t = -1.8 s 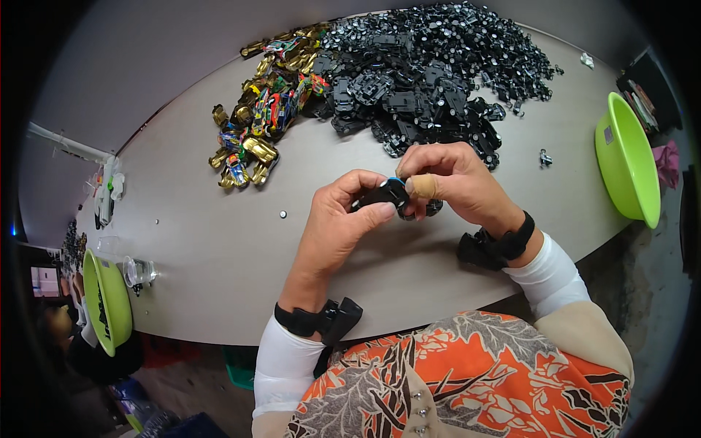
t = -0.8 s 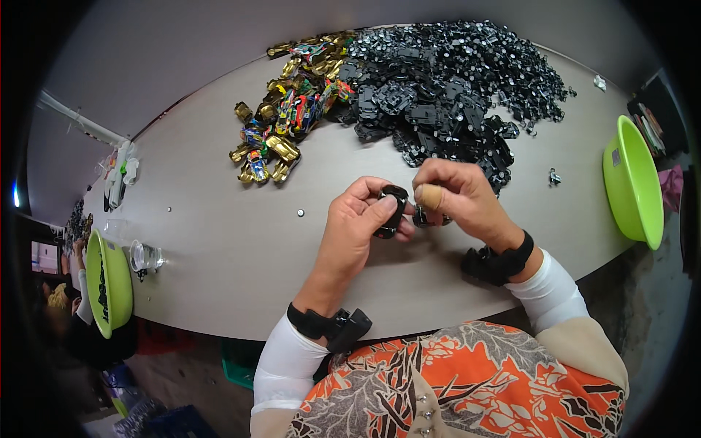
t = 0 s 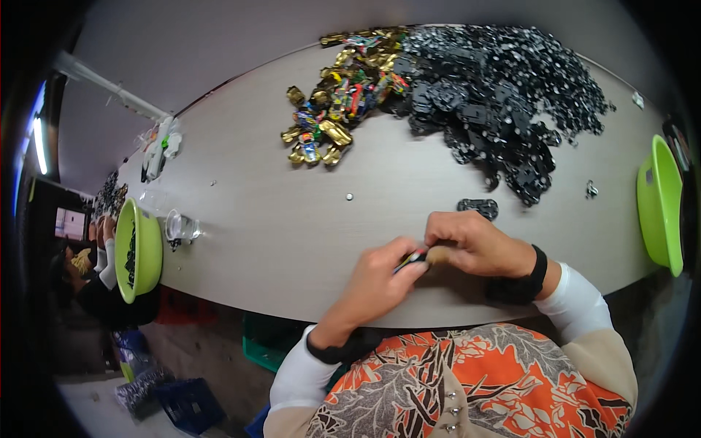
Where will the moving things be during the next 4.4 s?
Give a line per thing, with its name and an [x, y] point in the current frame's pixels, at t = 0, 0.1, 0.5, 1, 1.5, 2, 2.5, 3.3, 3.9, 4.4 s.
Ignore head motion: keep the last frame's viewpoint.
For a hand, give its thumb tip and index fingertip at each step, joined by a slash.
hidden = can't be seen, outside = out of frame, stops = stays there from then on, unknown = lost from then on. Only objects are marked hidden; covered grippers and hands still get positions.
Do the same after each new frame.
blue and red toy car: [414, 260] [375, 301] hidden hidden hidden hidden hidden hidden hidden hidden
black toy car chassis: [478, 208] [474, 210] [463, 218] [365, 190] [324, 172] [325, 180] [368, 189] [396, 196] [394, 193] [401, 203]
green and gold car shell: [335, 132] [335, 132] [335, 132] [335, 132] [344, 123] [343, 113] [387, 184] [412, 188] [420, 189] [409, 199]
left hand: [420, 268]/[418, 259] [383, 307]/[386, 293] [293, 327]/[287, 307] [354, 198]/[355, 178] [333, 183]/[330, 169] [329, 172]/[325, 164] [379, 184]/[374, 170] [392, 195]/[396, 173] [390, 198]/[394, 168] [406, 211]/[407, 179]
right hand: [434, 250]/[437, 240] [453, 228]/[456, 219] [477, 223]/[469, 212] [376, 159]/[375, 149] [355, 133]/[353, 127] [351, 121]/[346, 111] [400, 190]/[401, 167] [415, 194]/[412, 166] [421, 203]/[421, 175] [417, 214]/[413, 193]

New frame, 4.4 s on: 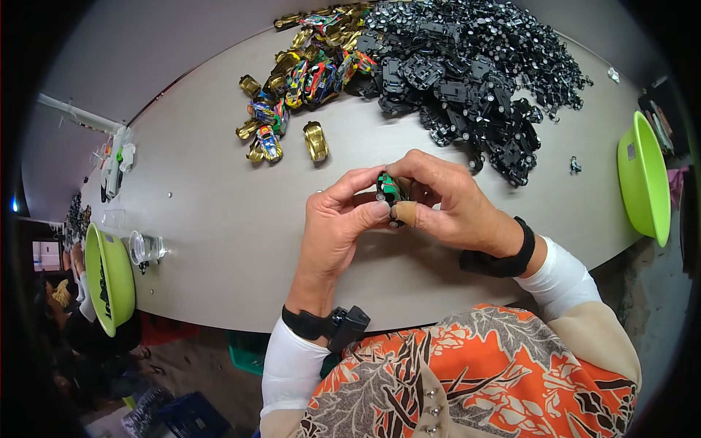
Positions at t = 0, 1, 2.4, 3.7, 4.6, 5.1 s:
black toy car chassis: [384, 198] [396, 213] [384, 250] hidden hidden hidden
green and gold car shell: [391, 192] [399, 207] [380, 249] hidden hidden hidden
silver-patterned gold car shell: [315, 141] [315, 141] [315, 141] [315, 141] [384, 151] [384, 168]
black toy car chassis: hidden hidden hidden [308, 163] [370, 176] [366, 167]
left hand: [388, 205]/[386, 168] [407, 223]/[407, 209] [386, 257]/[384, 246] [302, 168]/[290, 168] [361, 171]/[371, 152] [367, 168]/[365, 146]
right hand: [401, 208]/[395, 184] [419, 205]/[415, 200] [395, 243]/[392, 236] [340, 140]/[343, 132] [389, 172]/[386, 150] [402, 189]/[387, 159]

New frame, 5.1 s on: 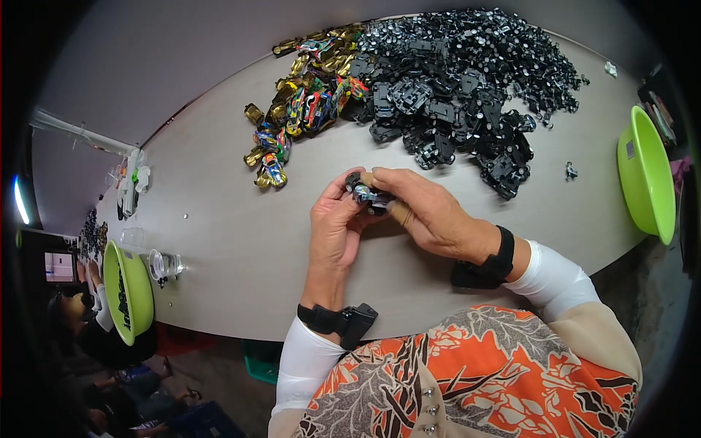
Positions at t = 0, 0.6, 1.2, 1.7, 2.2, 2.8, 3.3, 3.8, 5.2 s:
silver-patterned gold car shell: [370, 194] [390, 184] [394, 199] [395, 198] [397, 187] [390, 202] [388, 205] [391, 204] [404, 218]
black toy car chassis: [361, 189] [370, 195] [362, 205] [375, 198] [373, 196] [383, 206] [385, 210] [390, 209] [401, 224]
left hand: [361, 191]/[361, 169] [367, 196]/[363, 171] [361, 200]/[361, 177] [372, 196]/[379, 175] [368, 199]/[371, 173] [385, 214]/[382, 185] [387, 215]/[385, 186] [387, 209]/[394, 198] [410, 230]/[413, 217]
right hand: [393, 209]/[376, 184] [401, 199]/[396, 175] [399, 211]/[392, 176] [398, 208]/[386, 178] [402, 202]/[394, 164] [401, 215]/[390, 183] [397, 220]/[388, 194] [403, 217]/[392, 195] [420, 211]/[420, 212]

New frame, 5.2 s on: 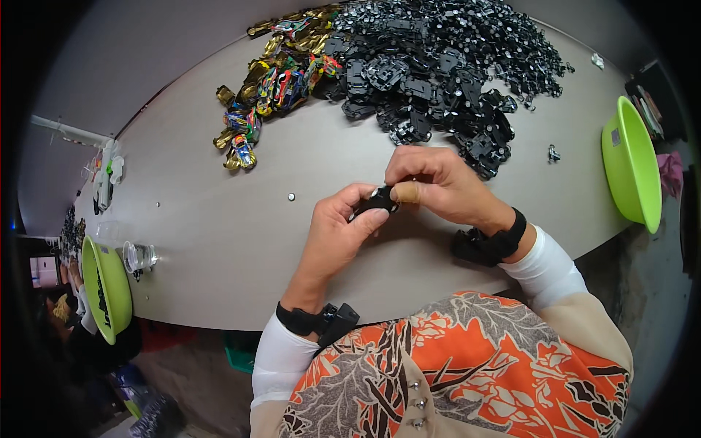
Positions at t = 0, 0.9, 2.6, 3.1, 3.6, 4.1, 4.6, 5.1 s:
silver-patterned gold car shell: [378, 197] [278, 351] hidden hidden hidden hidden hidden hidden
black toy car chassis: [376, 204] [277, 355] hidden hidden hidden hidden hidden hidden
blue and yellow striped car shell: [243, 151] [243, 151] [363, 195] [389, 173] [387, 179] [383, 179] [391, 186] [395, 182]
black toy car chassis: hidden hidden [363, 209] [363, 209] [361, 181] [367, 175] [371, 192] [368, 190]
left hand: [385, 210]/[388, 196] [273, 360]/[261, 343] [358, 203]/[347, 172] [340, 208]/[334, 173] [369, 195]/[364, 176] [375, 191]/[365, 169] [367, 192]/[363, 163] [365, 198]/[358, 158]
right hand: [395, 190]/[395, 190] [427, 120]/[420, 116] [381, 203]/[371, 185] [407, 185]/[396, 168] [403, 194]/[392, 170] [395, 199]/[387, 176] [394, 199]/[389, 155] [398, 197]/[393, 164]

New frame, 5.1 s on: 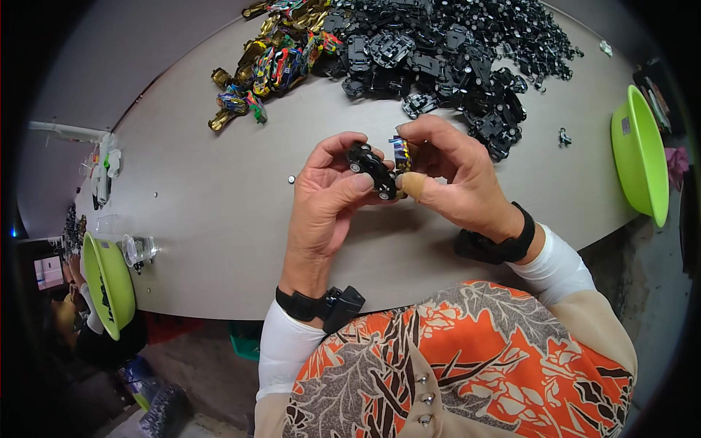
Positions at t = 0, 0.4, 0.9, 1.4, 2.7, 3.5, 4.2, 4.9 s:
blue and yellow striped car shell: [402, 162] [392, 170] [388, 176] [391, 173] [392, 186] [370, 168] [380, 219] [271, 340]
black toy car chassis: [372, 171] [381, 175] [382, 180] [388, 178] [391, 193] [369, 180] [383, 232] [267, 346]
left hand: [369, 179]/[361, 137] [381, 188]/[376, 146] [385, 191]/[378, 148] [388, 188]/[384, 147] [402, 203]/[400, 194] [369, 173]/[369, 157] [389, 228]/[386, 222] [274, 344]/[267, 332]
right hand: [405, 178]/[399, 142] [403, 185]/[393, 157] [400, 193]/[388, 164] [399, 187]/[390, 161] [410, 185]/[403, 179] [399, 183]/[399, 183] [394, 217]/[389, 211] [422, 127]/[410, 117]

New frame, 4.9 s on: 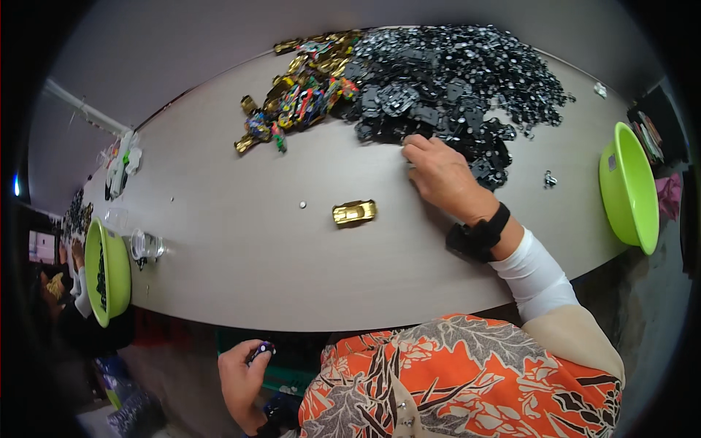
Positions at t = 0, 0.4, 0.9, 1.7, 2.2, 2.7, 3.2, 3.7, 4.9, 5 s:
yellow and gold car shell: [354, 212] [351, 211] [448, 193] [404, 194] [406, 189] [423, 184] [415, 188] [406, 196] [394, 201] [384, 193]
black toy car chassis: [420, 149] [420, 149] [408, 164] [386, 191] [394, 197] [384, 186] [398, 197] [403, 203] [392, 206] [382, 196]
left hand: [265, 353]/[260, 341] [330, 243]/[329, 227] [421, 158]/[416, 148] [394, 208]/[380, 188] [394, 208]/[399, 183] [379, 191]/[382, 164] [394, 206]/[397, 176] [399, 209]/[404, 181] [403, 211]/[400, 198] [386, 196]/[379, 177]
right hand: [420, 170]/[410, 160] [368, 220]/[362, 211] [445, 203]/[435, 169] [404, 199]/[404, 174] [409, 207]/[409, 185] [420, 197]/[421, 160] [417, 207]/[416, 178] [409, 214]/[407, 192] [411, 202]/[406, 193] [407, 202]/[403, 199]

